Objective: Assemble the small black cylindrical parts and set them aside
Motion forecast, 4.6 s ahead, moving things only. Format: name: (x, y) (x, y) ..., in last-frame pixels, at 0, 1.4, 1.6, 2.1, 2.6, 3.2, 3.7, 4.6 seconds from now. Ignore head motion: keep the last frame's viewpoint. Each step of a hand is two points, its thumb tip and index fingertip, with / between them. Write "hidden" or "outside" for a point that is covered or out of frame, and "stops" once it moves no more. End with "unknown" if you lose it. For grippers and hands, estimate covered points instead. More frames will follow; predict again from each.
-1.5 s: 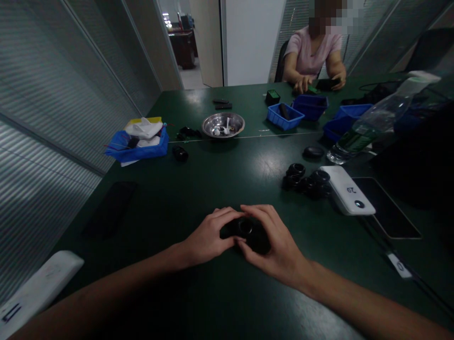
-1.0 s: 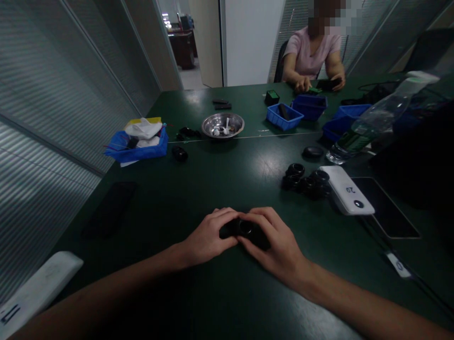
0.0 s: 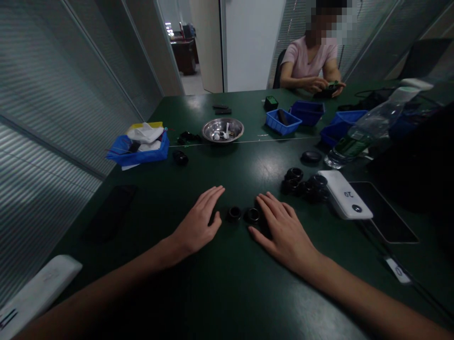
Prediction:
small black cylindrical ring: (234, 215) (234, 215) (234, 215) (234, 215) (233, 218) (318, 217) (325, 206) (323, 204)
black round cap part: (253, 216) (253, 215) (251, 215) (251, 210) (235, 213) (319, 211) (325, 200) (323, 197)
left hand: (220, 213)/(226, 191) (212, 211)/(225, 192) (211, 212)/(224, 192) (210, 212)/(224, 192) (210, 212)/(224, 193) (212, 212)/(224, 192) (204, 194)/(213, 181) (185, 164)/(177, 152)
right hand: (252, 227)/(255, 198) (254, 225)/(252, 202) (256, 225)/(249, 205) (254, 218)/(248, 200) (235, 221)/(230, 205) (320, 224)/(325, 206) (324, 216)/(336, 199) (272, 236)/(262, 227)

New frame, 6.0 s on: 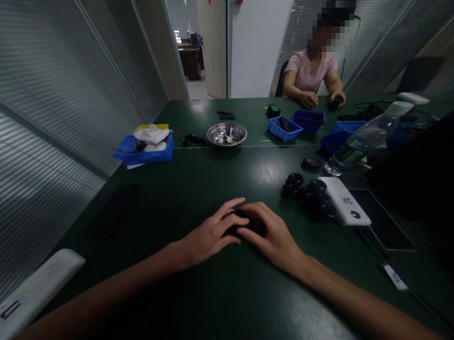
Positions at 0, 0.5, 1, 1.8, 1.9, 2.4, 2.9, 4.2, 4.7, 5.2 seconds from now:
black cylindrical lens assembly: (243, 225) (242, 238) stops
left hand: (237, 239)/(248, 223) (241, 254)/(242, 222) (241, 253)/(240, 237) (242, 256)/(244, 231) stops
right hand: (243, 230)/(241, 212) (246, 250)/(239, 232) (244, 254)/(235, 229) (244, 252)/(238, 222) stops

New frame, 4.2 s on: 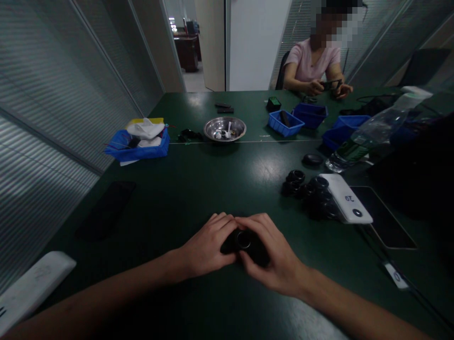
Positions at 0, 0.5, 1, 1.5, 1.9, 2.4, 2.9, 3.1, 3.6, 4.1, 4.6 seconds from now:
left hand: (240, 255)/(244, 231) (240, 257)/(243, 228) (240, 255)/(244, 230) (242, 254)/(244, 230) (240, 254)/(246, 232) (237, 252)/(245, 231) (234, 253)/(248, 214) (236, 253)/(245, 209) (235, 255)/(251, 215) (233, 251)/(242, 207) (234, 251)/(243, 207)

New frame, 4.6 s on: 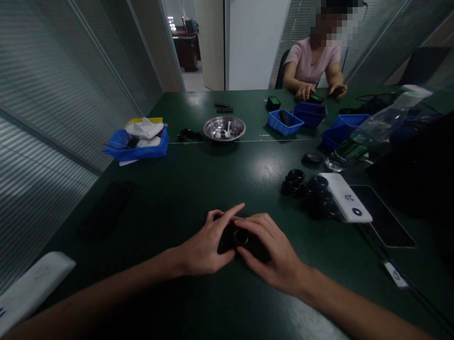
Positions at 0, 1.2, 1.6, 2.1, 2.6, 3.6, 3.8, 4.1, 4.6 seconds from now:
black cylindrical lens assembly: (240, 237) (240, 235) (241, 236) (241, 239) (242, 241) (232, 269) (232, 277) stops
left hand: (234, 250)/(242, 206) (235, 248)/(242, 204) (236, 253)/(241, 204) (235, 251)/(239, 208) (238, 256)/(241, 208) (242, 289)/(241, 227) (238, 293)/(242, 229) (238, 291)/(243, 229) (238, 293)/(247, 235)
right hand: (243, 250)/(236, 225) (246, 250)/(238, 221) (244, 251)/(240, 218) (240, 254)/(240, 227) (244, 254)/(237, 234) (242, 284)/(233, 264) (242, 295)/(228, 271) (241, 299)/(227, 272) (238, 292)/(229, 256)

